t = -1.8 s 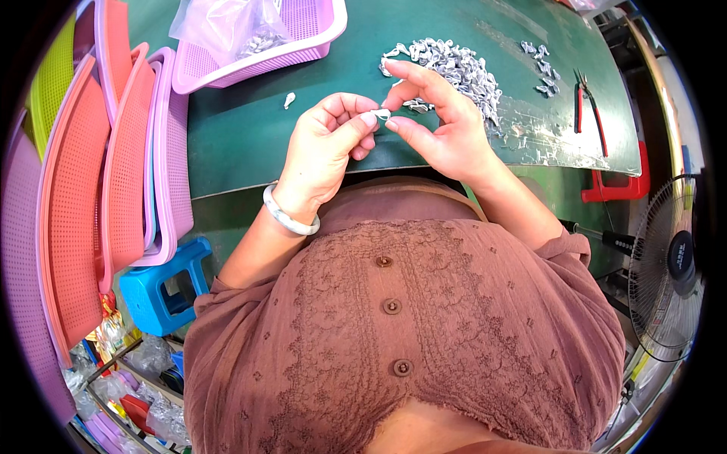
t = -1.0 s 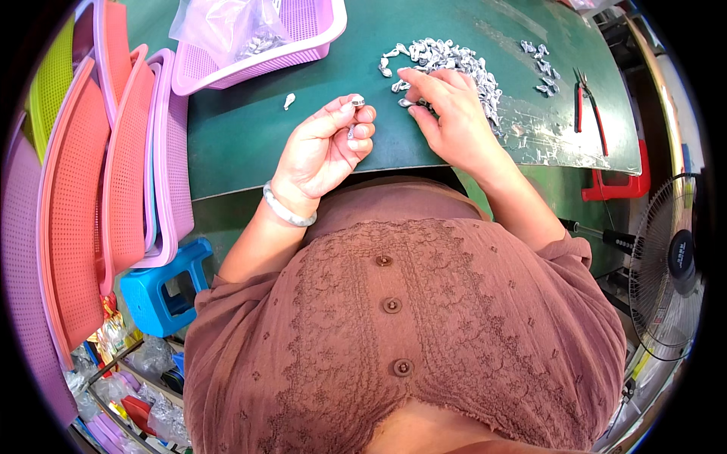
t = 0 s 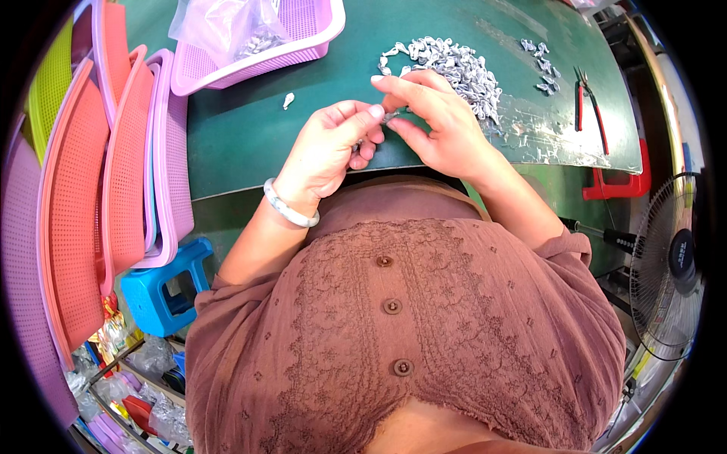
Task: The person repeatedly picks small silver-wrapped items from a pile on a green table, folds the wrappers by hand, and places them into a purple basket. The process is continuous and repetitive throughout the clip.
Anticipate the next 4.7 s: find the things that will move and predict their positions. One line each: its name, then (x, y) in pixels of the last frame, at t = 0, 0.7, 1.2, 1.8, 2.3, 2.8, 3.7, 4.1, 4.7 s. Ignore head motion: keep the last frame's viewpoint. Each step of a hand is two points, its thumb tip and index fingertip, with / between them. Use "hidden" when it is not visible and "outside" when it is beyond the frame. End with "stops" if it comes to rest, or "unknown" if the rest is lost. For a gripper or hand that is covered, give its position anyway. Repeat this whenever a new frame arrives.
small silver piece: hidden hidden hidden hidden hidden (414, 105) (406, 113) (407, 115) (398, 117)
left hand: (375, 108)/(380, 117) (379, 116)/(387, 124) (374, 110)/(381, 121) (369, 111)/(381, 118) (371, 116)/(385, 112) (371, 116)/(379, 108) (381, 119)/(389, 115) (393, 121)/(398, 117) (382, 115)/(390, 120)
right hand: (398, 120)/(377, 84) (397, 120)/(392, 70) (400, 120)/(389, 72) (400, 119)/(395, 67) (400, 121)/(394, 71) (426, 112)/(418, 65) (419, 117)/(409, 68) (419, 115)/(407, 70) (410, 121)/(407, 67)

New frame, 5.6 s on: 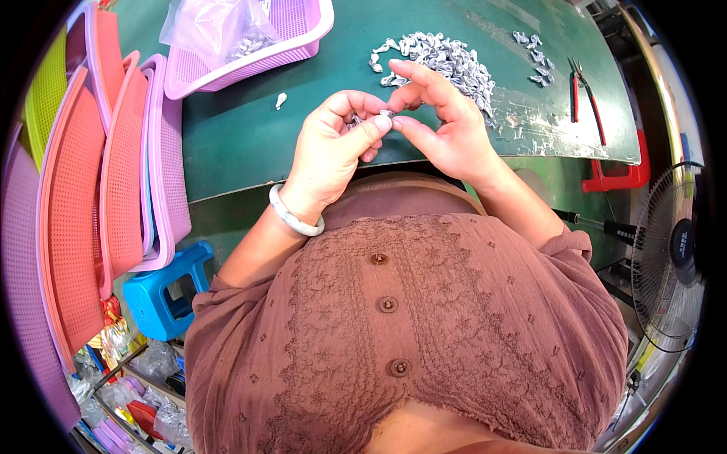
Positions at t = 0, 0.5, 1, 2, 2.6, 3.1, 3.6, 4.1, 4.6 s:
small silver piece: (386, 115) (392, 120) (337, 113) hidden hidden hidden hidden hidden hidden
handful of small silver pieces: (354, 121) (356, 131) (333, 127) hidden (354, 142) (356, 140) (355, 140) (352, 132) (340, 132)
left hand: (386, 119)/(384, 109) (391, 126)/(384, 116) (327, 106)/(331, 101) (370, 112)/(374, 119) (360, 107)/(372, 117) (362, 109)/(373, 117) (365, 113)/(376, 108) (352, 108)/(367, 105) (344, 106)/(353, 101)
right hand: (398, 120)/(395, 66) (399, 122)/(393, 70) (390, 117)/(368, 89) (397, 114)/(385, 70) (395, 116)/(387, 64) (395, 119)/(387, 67) (391, 120)/(390, 66) (400, 108)/(395, 55) (395, 112)/(377, 76)

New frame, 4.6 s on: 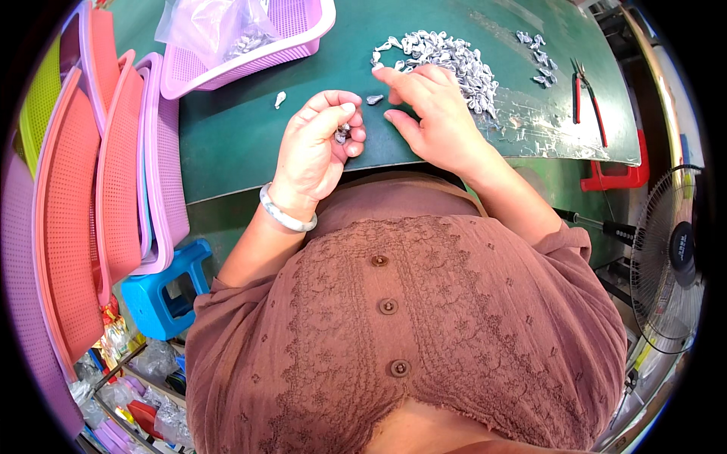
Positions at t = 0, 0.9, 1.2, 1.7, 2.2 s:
handful of small silver pieces: (342, 133) (353, 141) (342, 114) (342, 120) (341, 122)
left hand: (346, 106)/(355, 101) (364, 106)/(370, 111) (367, 107)/(367, 106) (378, 116)/(375, 104) (377, 118)/(373, 110)
right hand: (398, 112)/(380, 75) (386, 110)/(377, 55) (391, 110)/(383, 59) (393, 109)/(385, 66) (394, 111)/(388, 65)

